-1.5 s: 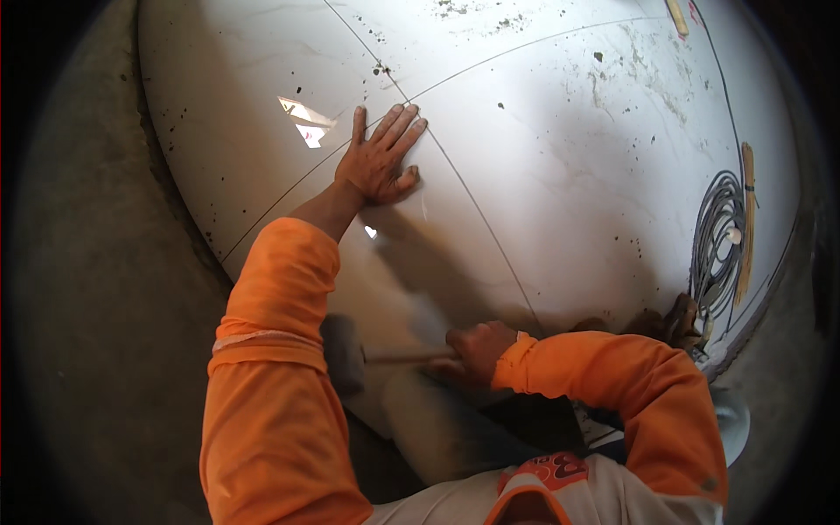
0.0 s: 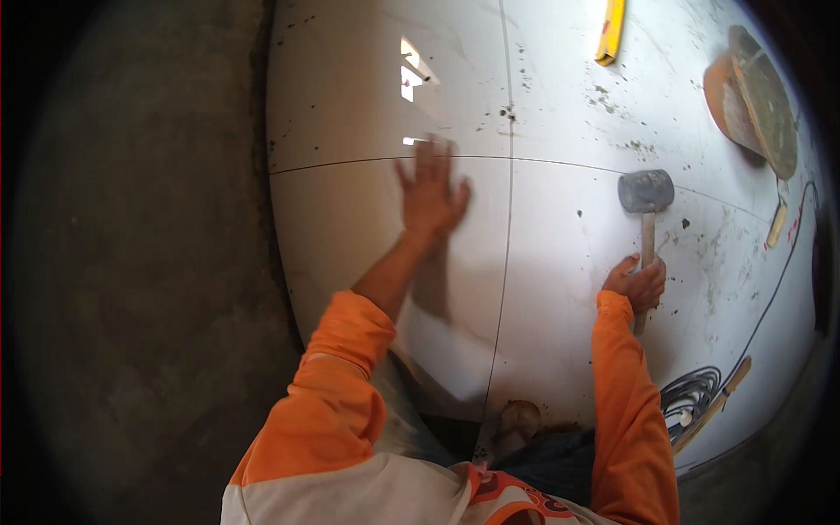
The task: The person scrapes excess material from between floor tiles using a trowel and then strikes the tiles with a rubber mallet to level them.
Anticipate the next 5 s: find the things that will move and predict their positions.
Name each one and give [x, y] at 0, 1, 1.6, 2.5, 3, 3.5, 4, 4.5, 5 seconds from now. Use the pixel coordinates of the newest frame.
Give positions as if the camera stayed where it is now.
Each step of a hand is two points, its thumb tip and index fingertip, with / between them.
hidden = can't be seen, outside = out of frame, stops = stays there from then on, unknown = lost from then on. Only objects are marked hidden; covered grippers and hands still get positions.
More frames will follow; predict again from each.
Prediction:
rubber mallet with wooden handle: [647, 220] [657, 219] [645, 216] [642, 209] [621, 216] [594, 225] [562, 235] [372, 295] [386, 285]
left hand: [463, 181]/[443, 140] [314, 163]/[282, 158] [521, 220]/[506, 177] [517, 310]/[512, 274] [466, 387]/[485, 367] [436, 441]/[453, 433] [409, 187]/[388, 146] [417, 145]/[411, 100] [415, 146]/[408, 101]

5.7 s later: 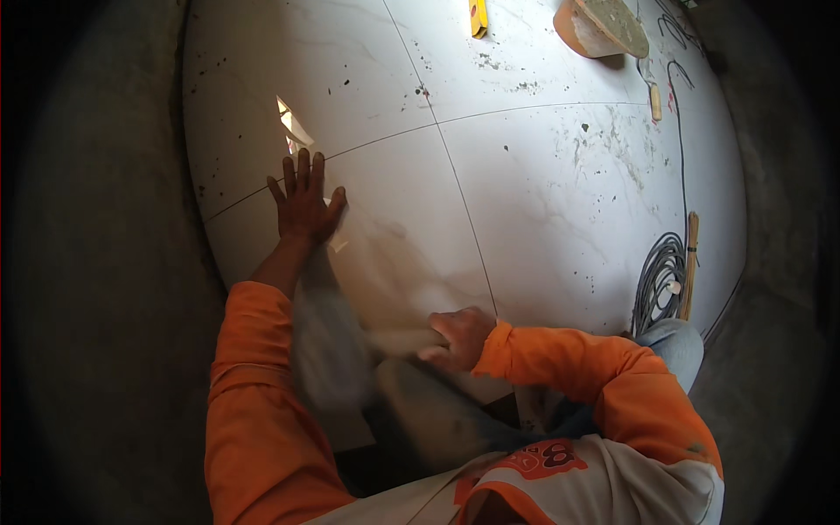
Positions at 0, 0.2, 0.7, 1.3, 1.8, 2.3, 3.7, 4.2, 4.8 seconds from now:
rubber mallet with wooden handle: [360, 345] [363, 307] [357, 336] [378, 307] [353, 330] [391, 335] [422, 318] [412, 297] [387, 364]
right hand: [425, 345]/[447, 325] [417, 332]/[441, 313] [414, 351]/[429, 322] [426, 332]/[449, 309] [409, 351]/[432, 334] [435, 336]/[446, 304] [451, 357]/[457, 320] [435, 344]/[453, 320] [428, 350]/[438, 316]

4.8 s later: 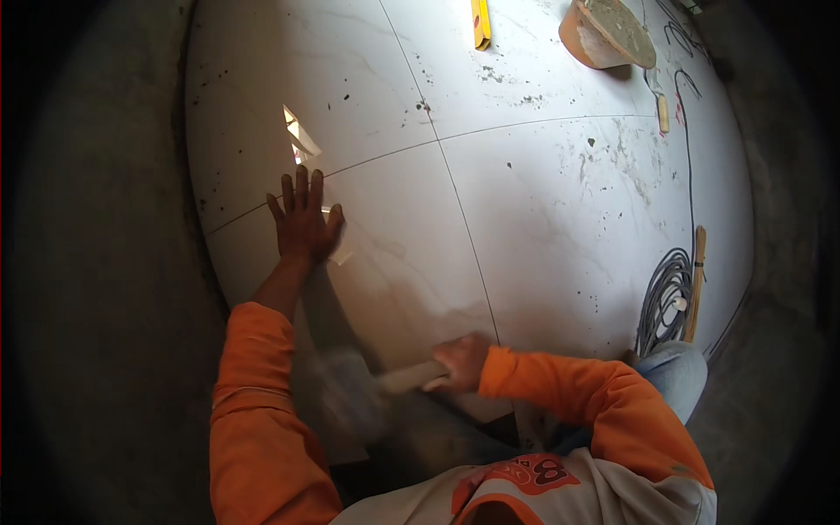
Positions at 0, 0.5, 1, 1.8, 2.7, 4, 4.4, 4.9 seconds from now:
rubber mallet with wooden handle: [378, 386] [354, 329] [456, 226] [577, 141] [577, 142] [574, 132] [575, 124] [577, 131]
right hand: [418, 373]/[430, 338] [409, 357]/[431, 325] [490, 276]/[500, 259] [583, 186]/[596, 182] [583, 188]/[595, 184] [579, 180]/[594, 178] [577, 170]/[591, 167] [579, 182]/[599, 170]

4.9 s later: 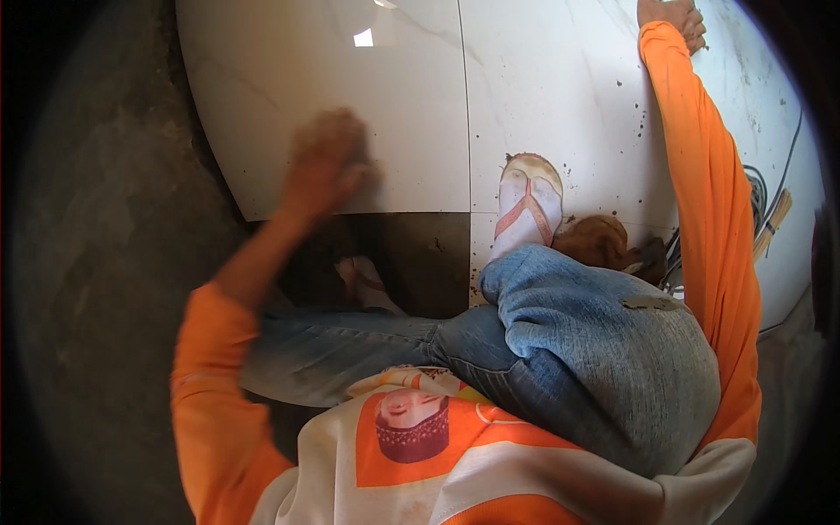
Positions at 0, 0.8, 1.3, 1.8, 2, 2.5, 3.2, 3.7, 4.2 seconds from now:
left hand: [359, 169]/[351, 122] [461, 207]/[472, 169] outside unknown
right hand: outside outside [647, 3]/[682, 4] unknown

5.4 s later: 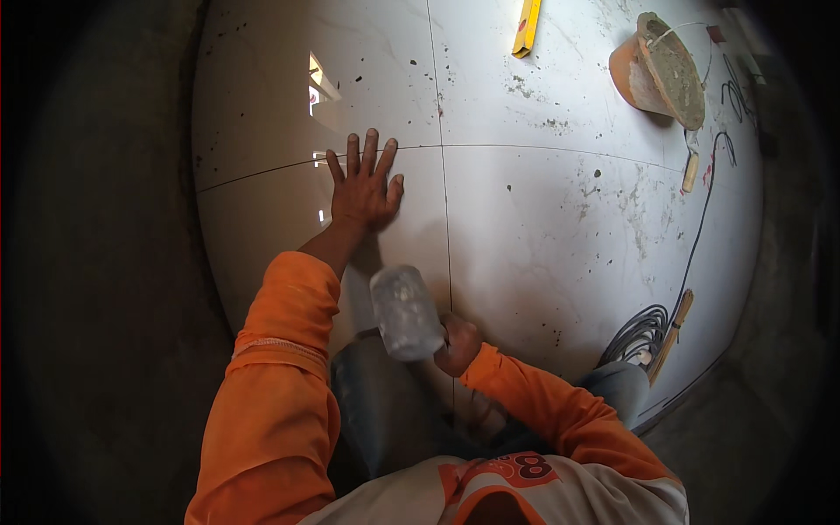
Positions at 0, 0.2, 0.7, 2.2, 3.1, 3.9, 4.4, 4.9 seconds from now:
rubber mallet with wooden handle: [420, 322] [411, 308] [388, 358] [401, 287] [419, 287] [394, 288] [398, 326] [417, 323]
right hand: [425, 328]/[439, 317] [427, 323]/[442, 316] [410, 385]/[418, 352] [410, 324]/[432, 297] [438, 314]/[440, 303] [429, 320]/[432, 310] [410, 330]/[416, 322] [416, 297]/[418, 286]

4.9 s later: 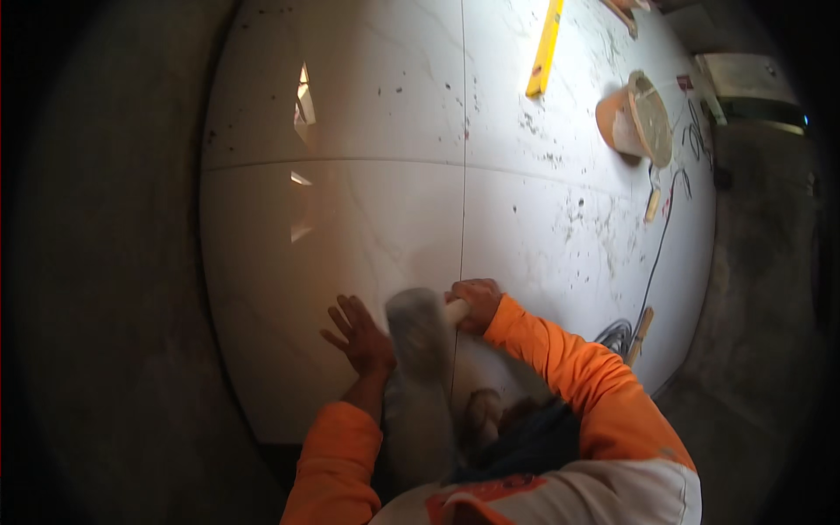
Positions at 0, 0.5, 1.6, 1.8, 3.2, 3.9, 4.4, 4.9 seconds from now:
rubber mallet with wooden handle: [434, 324] [422, 295] [432, 413] [405, 358] [394, 387] [361, 412] [349, 426] [510, 288]
left hand: [379, 313]/[345, 287] [398, 325]/[348, 302] [382, 368]/[350, 349] [390, 371]/[346, 350] [371, 393]/[346, 378] [361, 403]/[336, 386] [357, 383]/[329, 362] [351, 383]/[325, 366]
right hand: [437, 297]/[436, 289] [444, 297]/[447, 291] [428, 390]/[432, 377] [432, 390]/[436, 378] [429, 410]/[429, 399] [413, 420]/[413, 415] [391, 397]/[397, 385] [494, 331]/[501, 332]

